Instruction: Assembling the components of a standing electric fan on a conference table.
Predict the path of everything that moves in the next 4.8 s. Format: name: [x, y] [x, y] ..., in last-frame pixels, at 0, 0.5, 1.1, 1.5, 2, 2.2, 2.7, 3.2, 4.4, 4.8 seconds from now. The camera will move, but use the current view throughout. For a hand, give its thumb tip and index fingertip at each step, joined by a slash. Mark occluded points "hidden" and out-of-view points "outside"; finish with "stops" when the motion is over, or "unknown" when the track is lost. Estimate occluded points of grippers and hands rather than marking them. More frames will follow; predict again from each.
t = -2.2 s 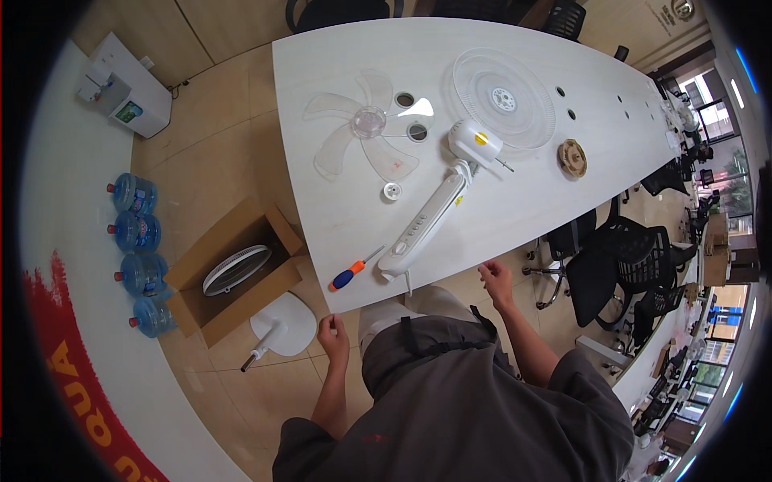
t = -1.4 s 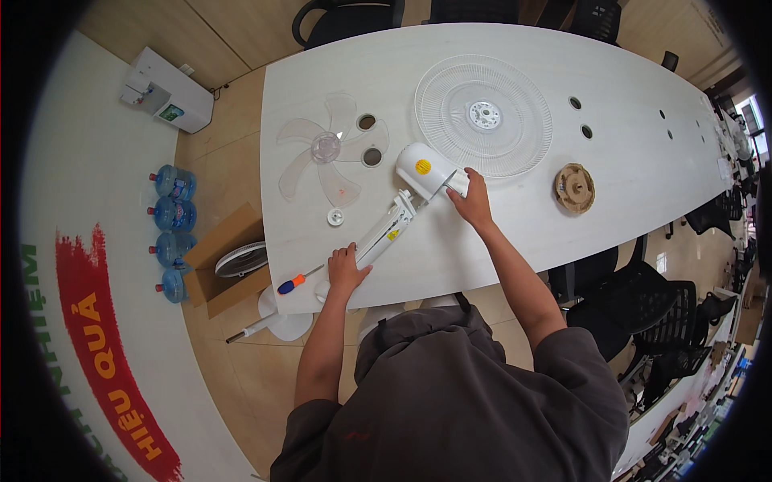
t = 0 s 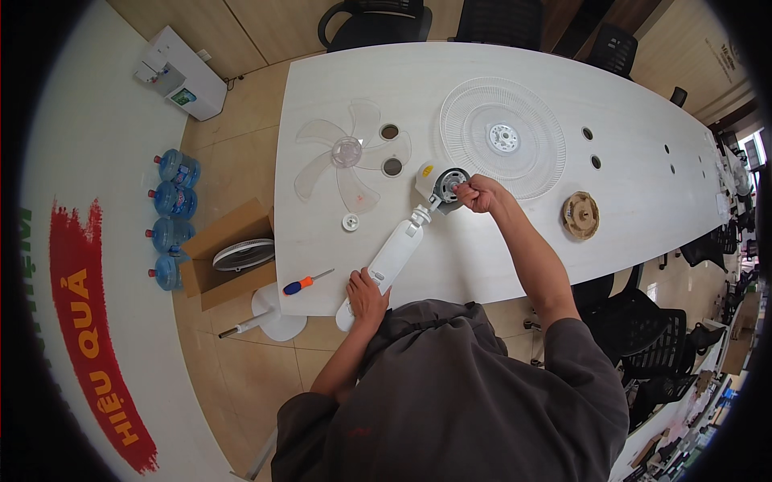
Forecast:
white fan body with motor head and control column: [407, 235] [406, 234] [398, 240] [397, 239] [398, 239] [398, 237] [397, 234] [390, 224] [381, 208] [405, 208]
left hand: [387, 288]/[364, 270] [387, 289]/[363, 273] [382, 293]/[356, 279] [380, 291]/[355, 277] [381, 291]/[355, 278] [377, 288]/[353, 273] [376, 289]/[355, 271] [389, 255]/[365, 232] [390, 223]/[366, 208] [406, 226]/[391, 204]
right hand: [460, 189]/[456, 186] [457, 181]/[452, 178] [450, 188]/[448, 187] [449, 190]/[448, 190] [446, 189]/[446, 191] [445, 190]/[443, 193] [439, 186]/[436, 190] [432, 175]/[424, 173] [422, 160]/[425, 158] [453, 167]/[457, 167]

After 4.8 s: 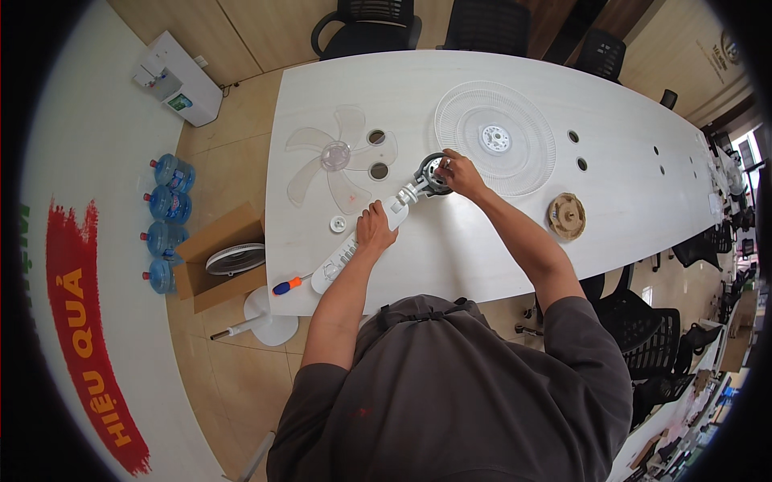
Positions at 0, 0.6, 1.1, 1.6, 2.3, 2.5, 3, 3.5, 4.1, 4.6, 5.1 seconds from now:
white fan body with motor head and control column: [392, 211] [396, 215] [399, 214] [400, 214] [397, 209] [398, 209] [401, 209] [400, 209] [395, 209] [407, 216] [410, 220]
left hand: [394, 229]/[378, 208] [400, 233]/[384, 211] [404, 234]/[389, 208] [408, 233]/[390, 205] [412, 225]/[392, 196] [413, 233]/[386, 198] [363, 283]/[341, 250] [367, 284]/[345, 242] [367, 274]/[353, 233] [382, 285]/[367, 250] [382, 288]/[372, 252]
right hand: [438, 170]/[442, 170] [439, 179]/[444, 176] [443, 185]/[443, 181] [439, 179]/[444, 175] [417, 197]/[446, 162] [419, 197]/[443, 163] [425, 192]/[444, 157] [425, 189]/[444, 155] [404, 183]/[418, 145] [405, 187]/[419, 156] [411, 194]/[426, 167]

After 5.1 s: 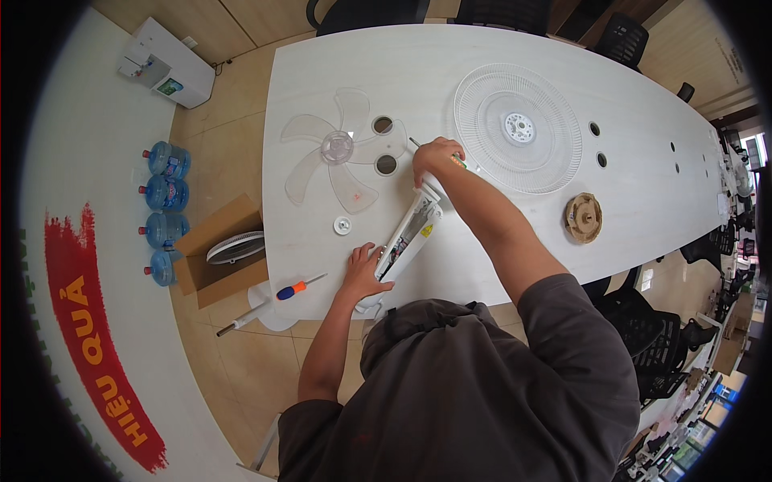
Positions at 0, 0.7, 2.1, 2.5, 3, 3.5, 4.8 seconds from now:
left hand: [389, 287]/[378, 248] [401, 272]/[389, 221] [410, 248]/[393, 230] [418, 239]/[395, 220] [416, 238]/[394, 221] [429, 230]/[400, 203] [426, 222]/[417, 206]
right hand: [421, 188]/[436, 156] [422, 230]/[435, 219] [425, 206]/[414, 203] [421, 208]/[408, 206] [421, 208]/[408, 204] [424, 212]/[414, 205] [419, 224]/[415, 206]

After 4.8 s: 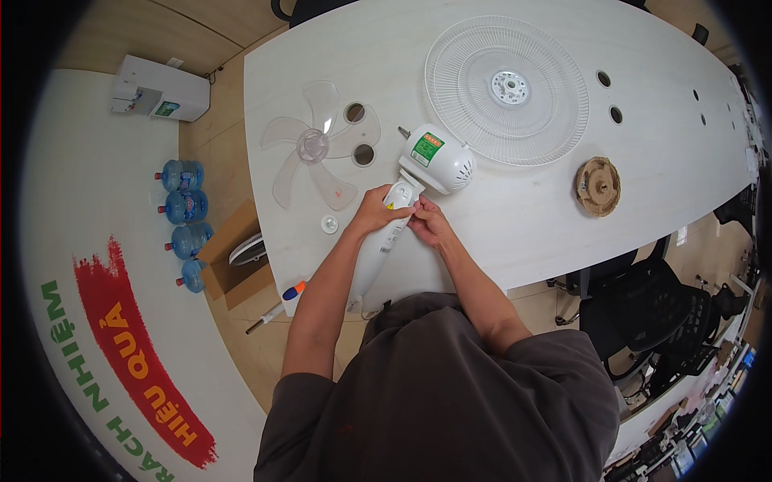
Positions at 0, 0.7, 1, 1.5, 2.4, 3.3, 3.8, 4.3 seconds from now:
white fan body with motor head and control column: [398, 206] [403, 211] [406, 206] [401, 188] [407, 185] [414, 189] [404, 185] [401, 191]
left hand: [414, 212]/[406, 194] [397, 249]/[374, 210] [388, 260]/[374, 233] [383, 240]/[373, 217] [386, 248]/[364, 216] [422, 201]/[394, 175] [421, 177]/[411, 167] [412, 170]/[411, 171]
right hand: [411, 211]/[408, 191] [423, 202]/[415, 189] [426, 194]/[416, 187] [403, 189]/[394, 188] [392, 157]/[421, 168] [414, 170]/[420, 186] [429, 167]/[418, 166] [412, 169]/[402, 171]

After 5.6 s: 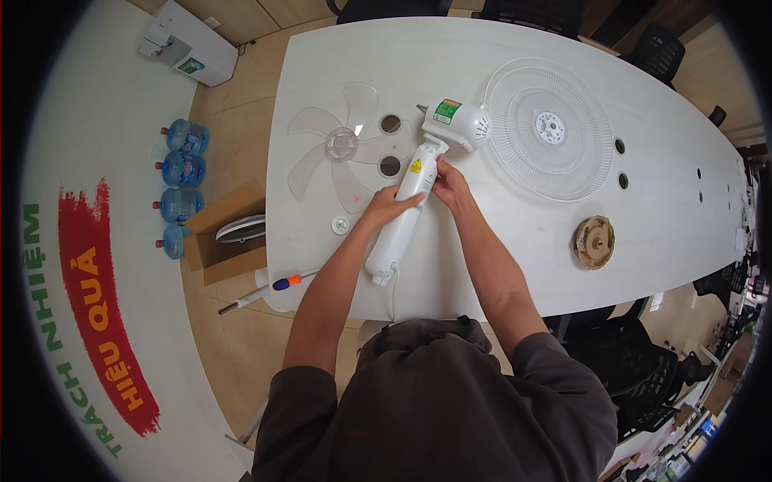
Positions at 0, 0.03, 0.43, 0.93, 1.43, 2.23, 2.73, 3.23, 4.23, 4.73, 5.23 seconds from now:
white fan body with motor head and control column: [420, 175] [421, 172] [420, 167] [419, 165] [424, 173] [427, 172] [434, 164] [459, 175] [445, 180] stops
left hand: [421, 197]/[410, 194] [421, 203]/[410, 197] [417, 215]/[404, 195] [389, 251]/[368, 218] [404, 252]/[383, 225] [387, 228]/[423, 238] [408, 239]/[429, 242] [423, 261]/[414, 253] [419, 257]/[406, 260] [426, 243]/[414, 233] [432, 234]/[416, 227]
right hand: [437, 158]/[431, 155] [438, 156]/[431, 154] [409, 189]/[413, 190] [411, 173]/[400, 178] [392, 209]/[400, 208] [410, 200]/[412, 202] [430, 217]/[415, 204] [449, 173]/[446, 177] [439, 193]/[436, 195] [436, 195]/[433, 195] [447, 151]/[445, 153]

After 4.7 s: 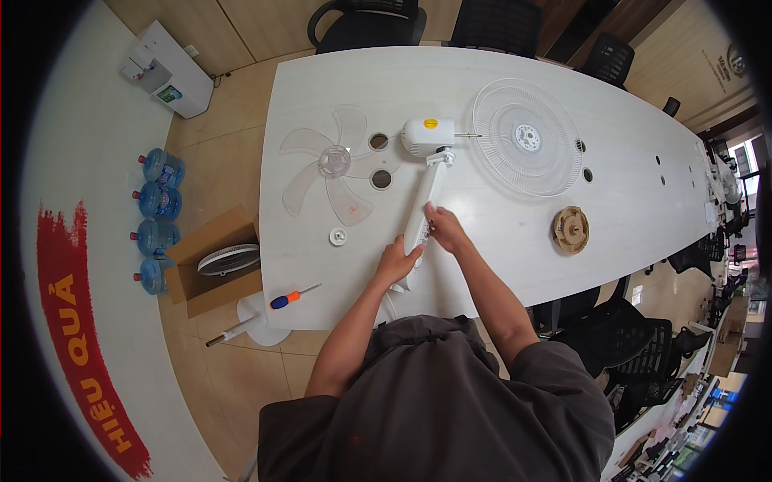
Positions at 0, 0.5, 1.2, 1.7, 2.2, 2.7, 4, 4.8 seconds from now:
white fan body with motor head and control column: [428, 189] [430, 187] [428, 192] [421, 205] [419, 207] [425, 206] [420, 203] [417, 203]
left hand: [422, 247]/[407, 241] [426, 239]/[409, 236] [427, 250]/[407, 234] [410, 270]/[390, 248] [407, 272]/[387, 253] [412, 272]/[399, 254] [405, 266]/[408, 260] [413, 253]/[410, 252]
right hand: [426, 202]/[422, 205] [432, 163]/[430, 167] [437, 159]/[436, 168] [456, 139]/[451, 142] [457, 141]/[454, 142] [459, 140]/[456, 142] [437, 127]/[439, 128] [429, 133]/[434, 131]

